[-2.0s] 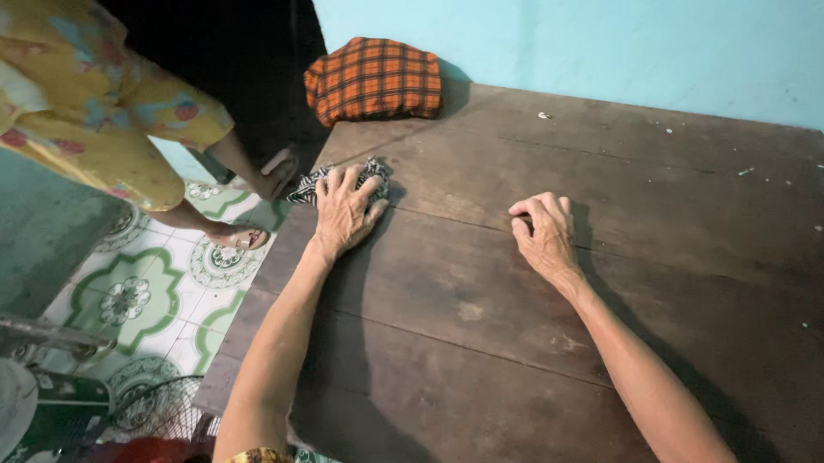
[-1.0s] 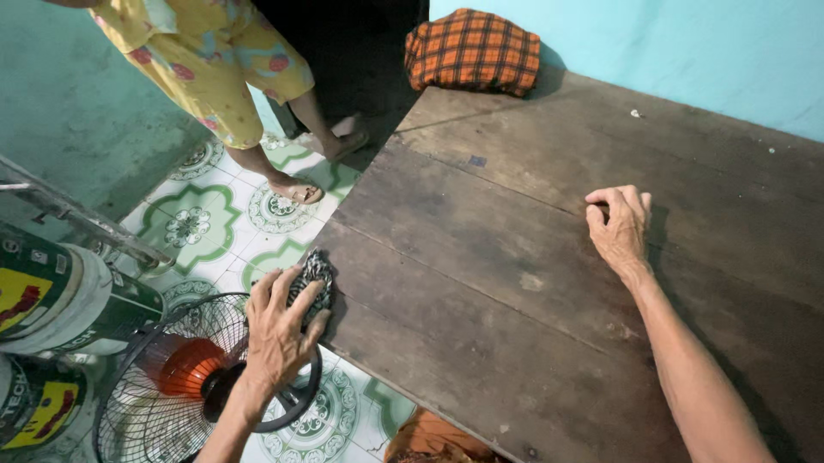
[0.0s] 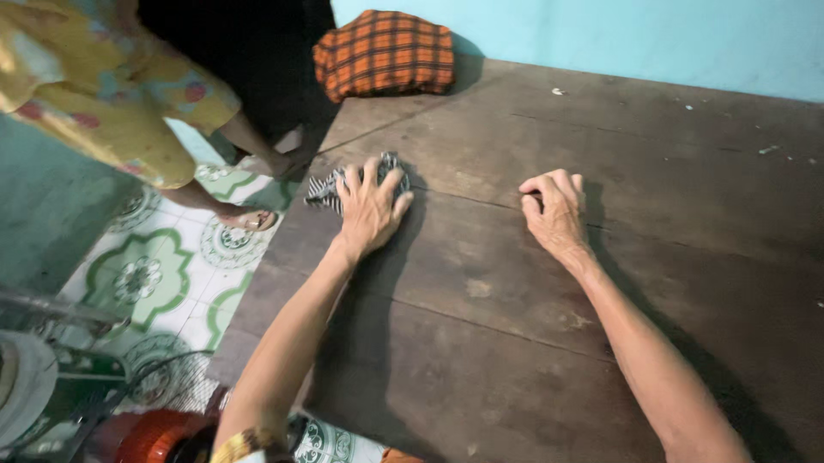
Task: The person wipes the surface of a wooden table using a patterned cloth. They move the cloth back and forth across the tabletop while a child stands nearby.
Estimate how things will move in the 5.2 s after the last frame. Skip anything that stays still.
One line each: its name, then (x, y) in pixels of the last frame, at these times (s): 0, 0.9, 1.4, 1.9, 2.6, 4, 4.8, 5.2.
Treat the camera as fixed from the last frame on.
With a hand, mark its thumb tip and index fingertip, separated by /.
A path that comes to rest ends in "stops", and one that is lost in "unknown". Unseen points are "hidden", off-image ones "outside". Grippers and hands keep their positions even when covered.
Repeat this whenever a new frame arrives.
black-and-white patterned cloth: (358, 183) (374, 121) (452, 178) (332, 182) (296, 201) (263, 291) (242, 330) (316, 381)
left hand: (408, 198)/(398, 173) (411, 134)/(403, 115) (484, 213)/(490, 186) (385, 189)/(372, 166) (342, 213)/(330, 190) (322, 300)/(308, 273) (282, 357)/(268, 325) (365, 435)/(360, 395)

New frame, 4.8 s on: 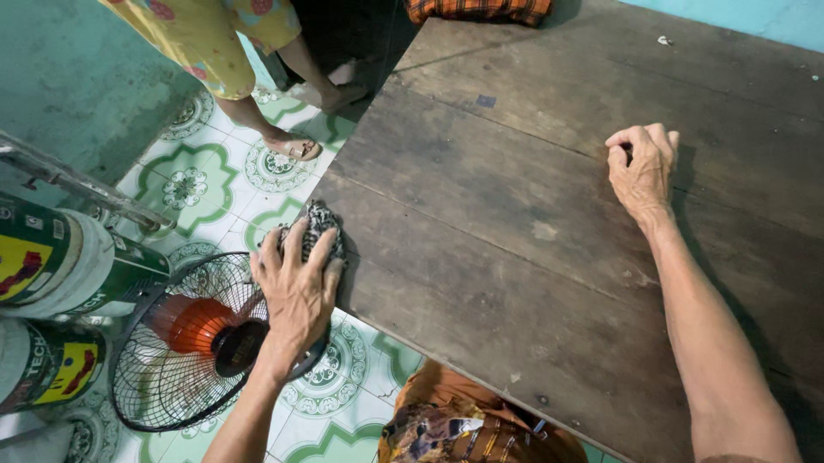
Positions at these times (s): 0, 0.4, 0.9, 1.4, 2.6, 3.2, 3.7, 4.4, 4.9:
black-and-white patterned cloth: (309, 234) (375, 293) (344, 183) (437, 143) (499, 112) (527, 81) (435, 60) (559, 76) (759, 169)
left hand: (341, 267)/(334, 234) (412, 351)/(416, 311) (391, 200)/(379, 171) (498, 142)/(492, 115) (503, 127)/(492, 117) (511, 128)/(485, 96) (501, 118)/(464, 90) (507, 135)/(492, 110) (581, 199)/(574, 167)
right hand: (619, 146)/(616, 147) (617, 150)/(615, 148) (614, 155)/(612, 150) (579, 163)/(591, 129) (505, 161)/(498, 102) (504, 104)/(514, 80) (424, 91)/(431, 55) (531, 97)/(550, 77) (737, 173)/(754, 162)

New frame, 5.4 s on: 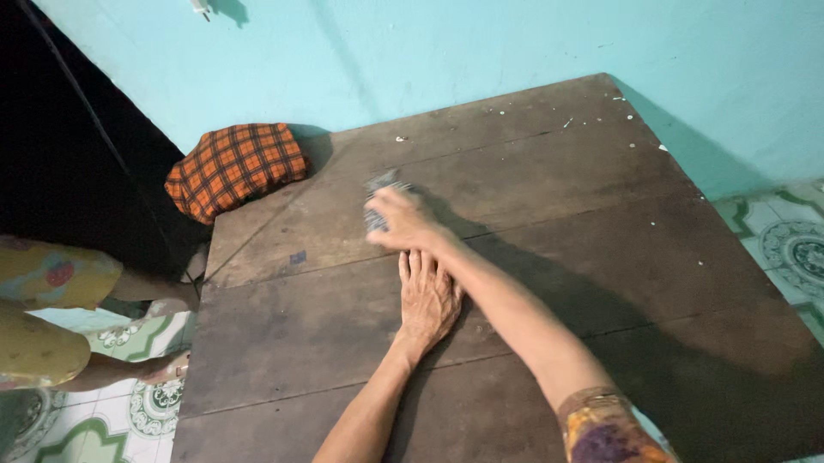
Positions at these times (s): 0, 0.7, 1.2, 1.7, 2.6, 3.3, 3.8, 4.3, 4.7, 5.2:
black-and-white patterned cloth: (382, 203) (473, 176) (535, 174) (439, 210) (440, 204) (376, 201) (380, 203) (589, 146) (515, 157) (327, 226)
left hand: (463, 284)/(448, 248) (460, 279)/(439, 245) (455, 269)/(434, 241) (437, 260)/(412, 235) (409, 277)/(383, 255) (408, 280)/(376, 250) (408, 282)/(382, 255) (406, 285)/(380, 259) (401, 288)/(379, 261) (361, 274)/(332, 256)
right hand: (374, 238)/(371, 208) (463, 197)/(465, 170) (519, 182)/(538, 165) (438, 230)/(438, 197) (429, 215)/(444, 192) (371, 229)/(377, 205) (374, 215)/(387, 194) (573, 155)/(610, 139) (504, 164)/(533, 147) (331, 248)/(332, 233)

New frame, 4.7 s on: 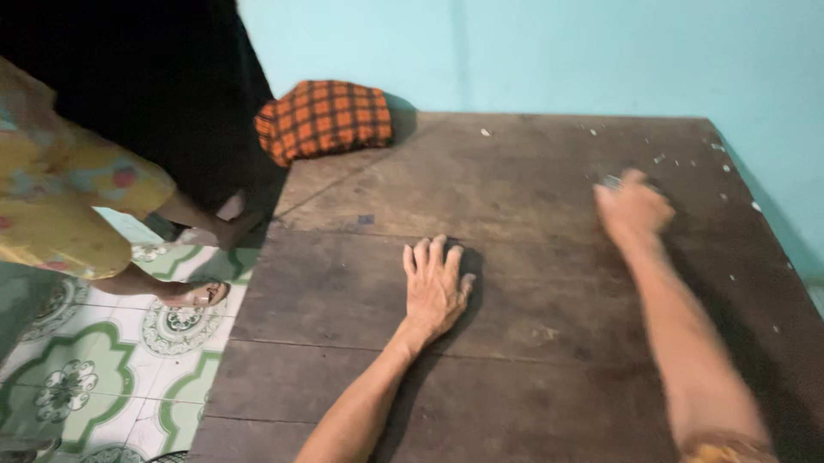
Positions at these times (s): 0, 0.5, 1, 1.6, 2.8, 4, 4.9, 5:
black-and-white patterned cloth: (612, 184) (412, 197) (645, 216) (403, 193) hidden (498, 251) (545, 265) (512, 259)
left hand: (471, 278)/(458, 245) (443, 253)/(417, 227) (448, 254)/(421, 226) (435, 252)/(403, 226) (502, 297)/(488, 249) (502, 295)/(474, 246) (493, 294)/(465, 249) (490, 294)/(465, 250)
right hand: (599, 187)/(633, 179) (410, 220)/(416, 206) (617, 231)/(622, 216) (403, 219)/(401, 202) unknown

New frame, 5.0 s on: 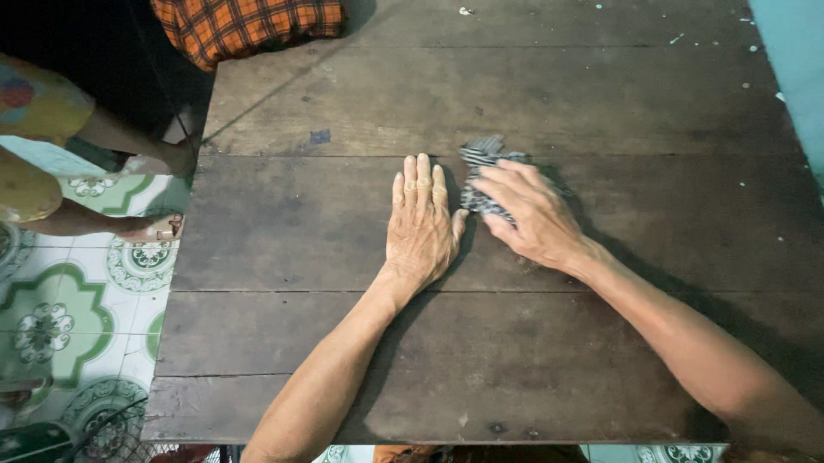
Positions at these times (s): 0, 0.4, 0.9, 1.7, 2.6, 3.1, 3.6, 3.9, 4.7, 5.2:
black-and-white patterned cloth: (488, 172) (447, 95) (552, 120) (495, 86) (431, 190) (560, 54) (625, 118) (483, 194) (370, 65) (474, 112)
left hand: (465, 213)/(434, 165) (466, 214)/(433, 164) (467, 216)/(435, 168) (460, 216)/(434, 168) (444, 195)/(409, 149) (448, 198)/(427, 159) (454, 204)/(435, 168) (448, 197)/(429, 165) (379, 170)/(360, 142) (389, 175)/(374, 150)
right hand: (490, 216)/(482, 180) (446, 136)/(439, 104) (542, 158)/(543, 125) (485, 123)/(485, 93) (415, 238)/(403, 204) (538, 79)/(549, 54) (599, 151)/(607, 122) (485, 242)/(475, 205) (359, 101)/(362, 69) (460, 151)/(463, 116)

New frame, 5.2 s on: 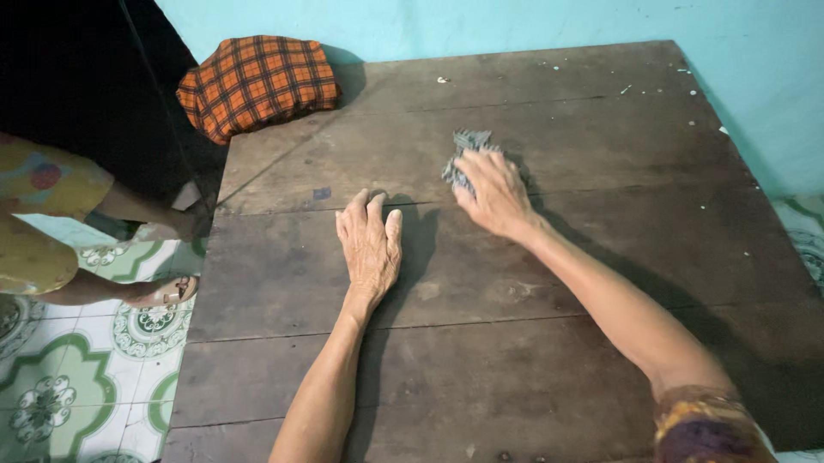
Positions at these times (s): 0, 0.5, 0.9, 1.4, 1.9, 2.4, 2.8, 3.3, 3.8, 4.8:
black-and-white patterned cloth: (467, 157) (404, 163) (473, 162) (558, 160) (473, 137) (703, 122) (672, 153) (464, 169) (551, 123) (490, 172)
left hand: (396, 215)/(381, 194) (392, 214)/(380, 192) (398, 214)/(383, 191) (419, 234)/(400, 203) (434, 243)/(419, 207) (436, 242)/(421, 206) (446, 244)/(441, 218) outside/(753, 354) (579, 296)/(550, 242) (702, 360)/(675, 289)
right hand: (458, 191)/(458, 161) (388, 186)/(386, 172) (504, 123)/(507, 112) (534, 160)/(540, 154) (464, 155)/(466, 147) (672, 126)/(684, 118) (639, 154)/(651, 144) (448, 195)/(449, 182) (540, 133)/(545, 121) (483, 198)/(481, 182)

